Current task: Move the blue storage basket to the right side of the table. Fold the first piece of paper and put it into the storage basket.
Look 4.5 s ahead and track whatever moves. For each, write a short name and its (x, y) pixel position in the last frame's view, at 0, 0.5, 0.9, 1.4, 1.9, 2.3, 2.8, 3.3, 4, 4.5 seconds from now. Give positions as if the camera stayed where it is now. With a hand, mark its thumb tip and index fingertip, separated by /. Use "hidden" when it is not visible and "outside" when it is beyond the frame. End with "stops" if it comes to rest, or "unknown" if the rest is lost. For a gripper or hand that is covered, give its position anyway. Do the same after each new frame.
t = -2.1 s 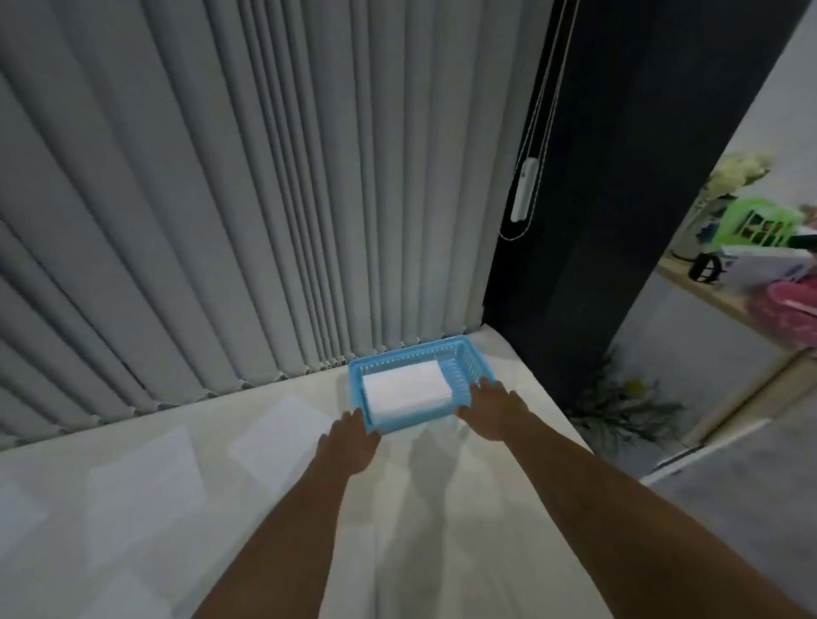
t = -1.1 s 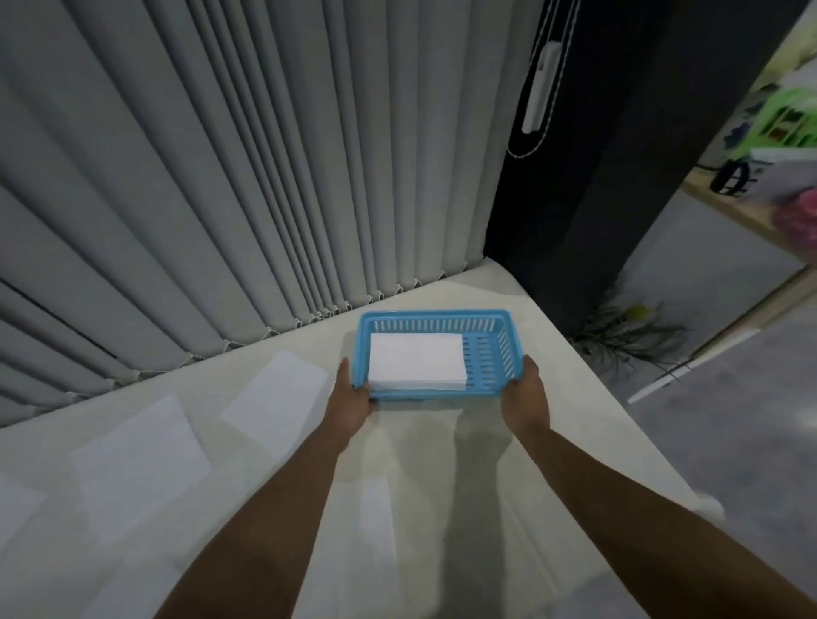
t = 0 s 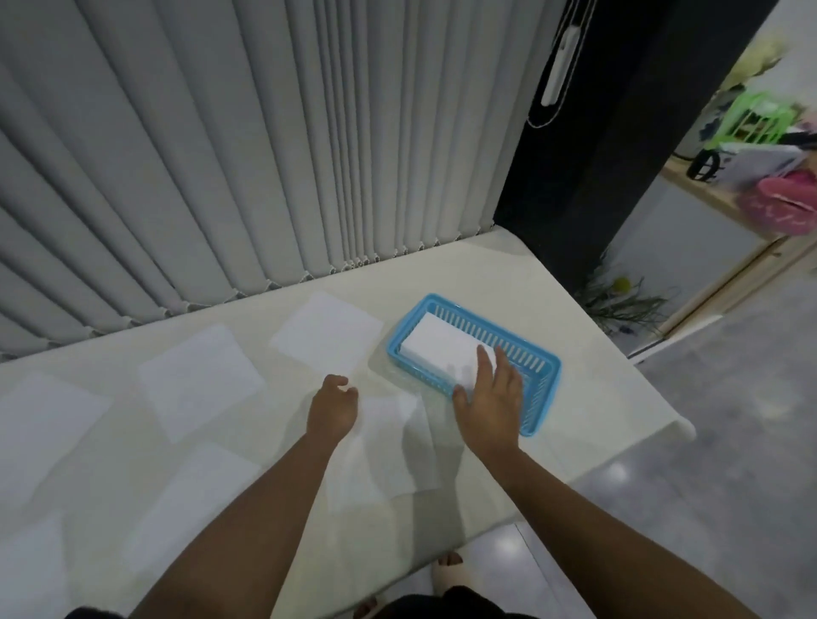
white paper sheet: (380, 449) (381, 449) (361, 453) (378, 444) (377, 457) (380, 452) (385, 447) (384, 449) (432, 352) (453, 352)
left hand: (352, 391)/(345, 385) (349, 474)/(323, 476) (337, 480)/(336, 475) (357, 466)/(354, 444) (392, 473)/(362, 447) (373, 444)/(355, 428) (361, 448)/(362, 451) (386, 453)/(363, 449) (393, 340)/(399, 342) (401, 323)/(404, 338)
right hand: (458, 387)/(481, 351) (360, 408)/(334, 393) (361, 411)/(345, 396) (389, 388)/(380, 392) (380, 432)/(360, 406) (391, 420)/(378, 389) (429, 441)/(410, 412) (426, 473)/(416, 446) (459, 371)/(472, 387) (497, 366)/(492, 372)

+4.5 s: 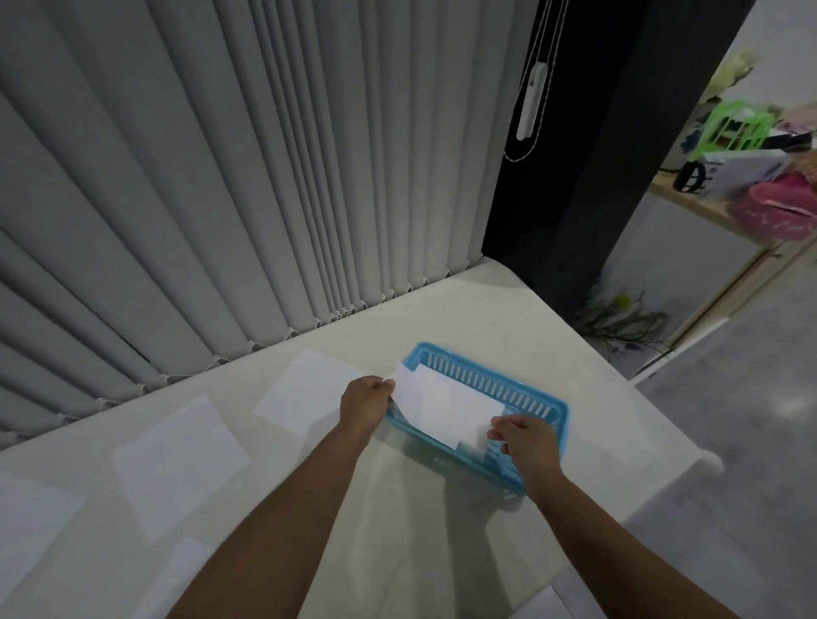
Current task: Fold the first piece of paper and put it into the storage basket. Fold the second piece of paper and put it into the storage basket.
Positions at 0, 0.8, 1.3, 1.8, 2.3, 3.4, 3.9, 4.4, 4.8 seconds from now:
white paper sheet: (306, 393) (306, 393) (306, 393) (306, 393) (306, 393) (316, 409) (323, 398) (337, 395) (342, 401)
left hand: (389, 382)/(393, 400) (397, 380)/(402, 385) (379, 391)/(399, 382) (390, 389)/(400, 382) (432, 411)/(423, 375) (286, 397)/(272, 384) (276, 398)/(278, 394) (322, 414)/(320, 403) (320, 400)/(308, 389)
right hand: (497, 421)/(492, 429) (491, 408)/(510, 423) (489, 409)/(505, 426) (484, 404)/(498, 422) (454, 427)/(470, 399) (312, 370)/(301, 345) (310, 358)/(295, 349) (354, 362)/(349, 376) (358, 373)/(349, 374)

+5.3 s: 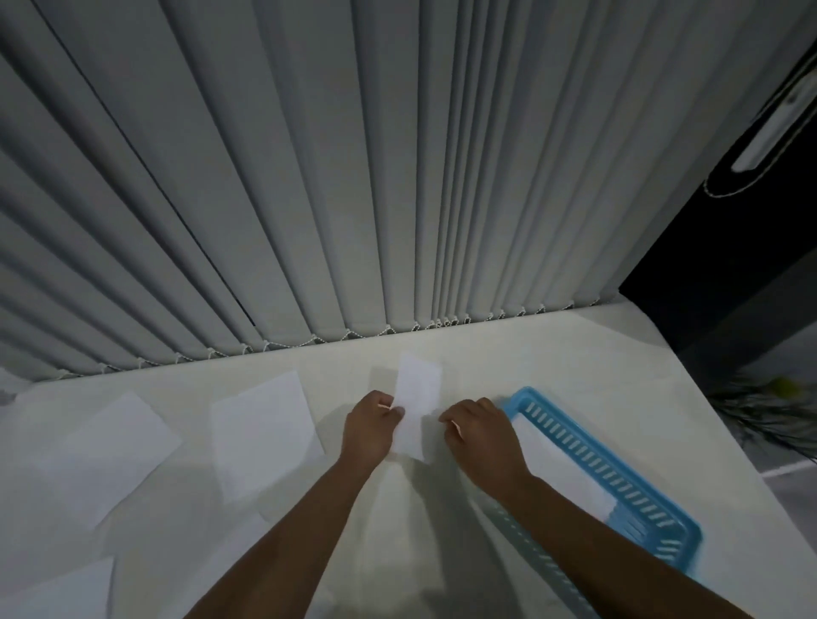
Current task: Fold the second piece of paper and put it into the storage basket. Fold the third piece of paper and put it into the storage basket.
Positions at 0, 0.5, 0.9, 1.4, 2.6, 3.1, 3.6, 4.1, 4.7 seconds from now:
blue plastic basket: (588, 491) (588, 491) (588, 491) (588, 491) (588, 491) (588, 491) (588, 491) (570, 495) (447, 509)
white paper sheet: (416, 406) (459, 450) (552, 485) (584, 484) (554, 482) (553, 479) (553, 481) (547, 480) (415, 498)
left hand: (399, 405)/(393, 403) (447, 455)/(454, 445) (499, 453)/(505, 453) (511, 439)/(514, 448) (486, 430)/(496, 421) (486, 434)/(499, 427) (486, 439)/(496, 422) (470, 443)/(484, 455) (347, 472)/(360, 461)
right hand: (449, 424)/(444, 426) (482, 458)/(487, 473) (569, 513)/(582, 537) (622, 518)/(629, 529) (604, 518)/(599, 524) (559, 534)/(593, 494) (590, 553)/(575, 505) (640, 561)/(678, 556) (499, 552)/(530, 535)

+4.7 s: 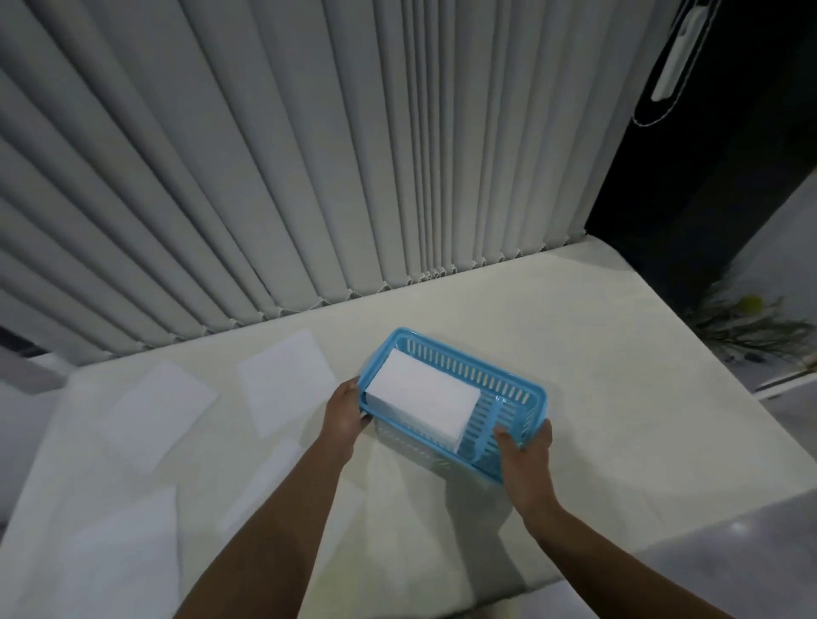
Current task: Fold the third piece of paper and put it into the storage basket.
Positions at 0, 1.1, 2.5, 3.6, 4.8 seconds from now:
blue plastic basket: (451, 405) (435, 427) stops
white paper sheet: (423, 397) (393, 417) (393, 417) (393, 417) hidden
white paper sheet: (283, 504) (282, 521) (304, 539) (238, 465) (409, 412)
left hand: (364, 387)/(374, 381) (231, 520)/(226, 495) (255, 513)/(283, 537) (242, 484)/(237, 461) (332, 388)/(352, 378)
right hand: (497, 430)/(522, 417) (297, 478)/(293, 435) (354, 490)/(344, 484) (276, 492)/(285, 509) (454, 440)/(451, 450)

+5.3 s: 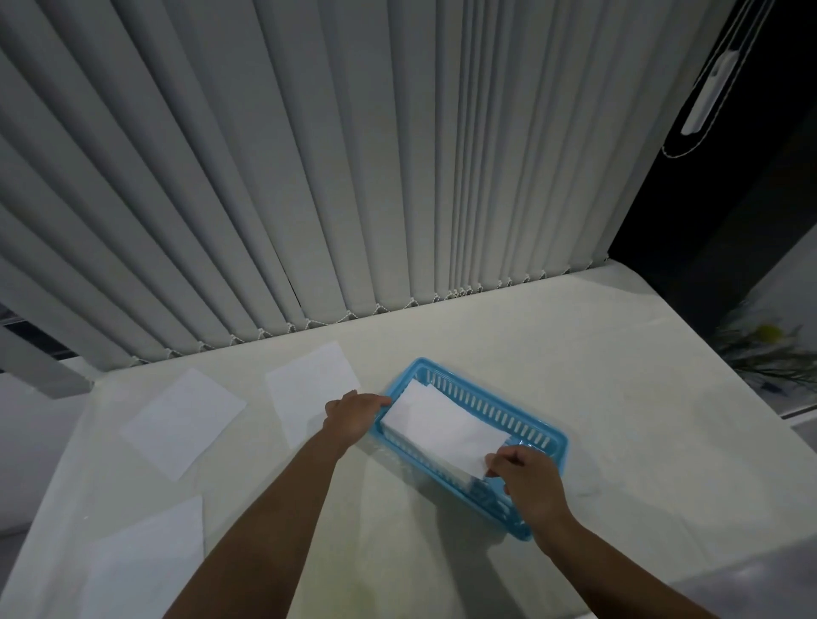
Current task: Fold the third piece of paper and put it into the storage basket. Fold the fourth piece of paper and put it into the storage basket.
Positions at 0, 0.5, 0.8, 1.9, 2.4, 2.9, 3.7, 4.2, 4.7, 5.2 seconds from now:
left hand: (379, 399)/(389, 401) (377, 398)/(401, 397) (386, 394)/(404, 397) (379, 402)/(405, 400) (392, 397)/(390, 405) (434, 423)/(424, 386) (353, 409)/(338, 389) (289, 390)/(276, 375) (285, 379)/(278, 361) (289, 394)/(295, 387)
right hand: (490, 457)/(487, 469) (486, 448)/(485, 459) (481, 446)/(481, 454) (474, 446)/(474, 453) (481, 457)/(496, 471) (443, 459)/(465, 416) (420, 425)/(437, 412) (337, 366)/(339, 357) (334, 353)/(327, 338) (336, 363)/(325, 359)

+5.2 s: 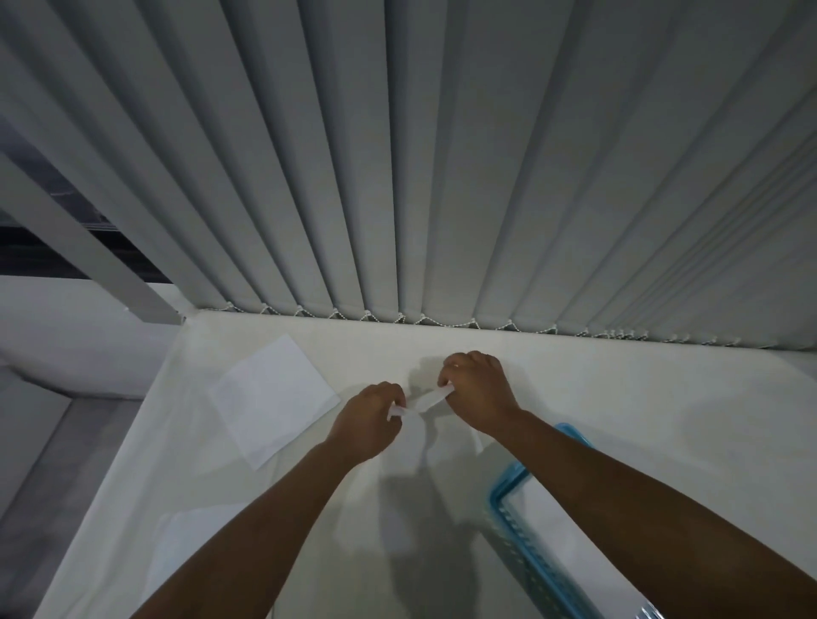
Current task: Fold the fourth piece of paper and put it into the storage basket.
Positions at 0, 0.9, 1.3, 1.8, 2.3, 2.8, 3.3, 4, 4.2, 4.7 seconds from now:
white paper sheet: (424, 411) (446, 404) (469, 413) (576, 487) (608, 528) (597, 549) (588, 536) stops
left hand: (394, 415)/(402, 406) (420, 392)/(416, 392) (483, 432)/(481, 418) (550, 480)/(547, 469) (549, 488)/(544, 485) (500, 471)/(525, 467) (500, 460)/(521, 451) (506, 459)/(525, 464) (508, 462)/(526, 467) (507, 464)/(535, 479)
right hand: (454, 391)/(439, 378) (489, 440)/(483, 443) (510, 446)/(503, 468) (623, 534)/(620, 547) (653, 591)/(659, 610) (666, 616)/outside (660, 604)/outside (660, 602)/(657, 618) (653, 596)/(650, 607) (646, 586)/(644, 600)

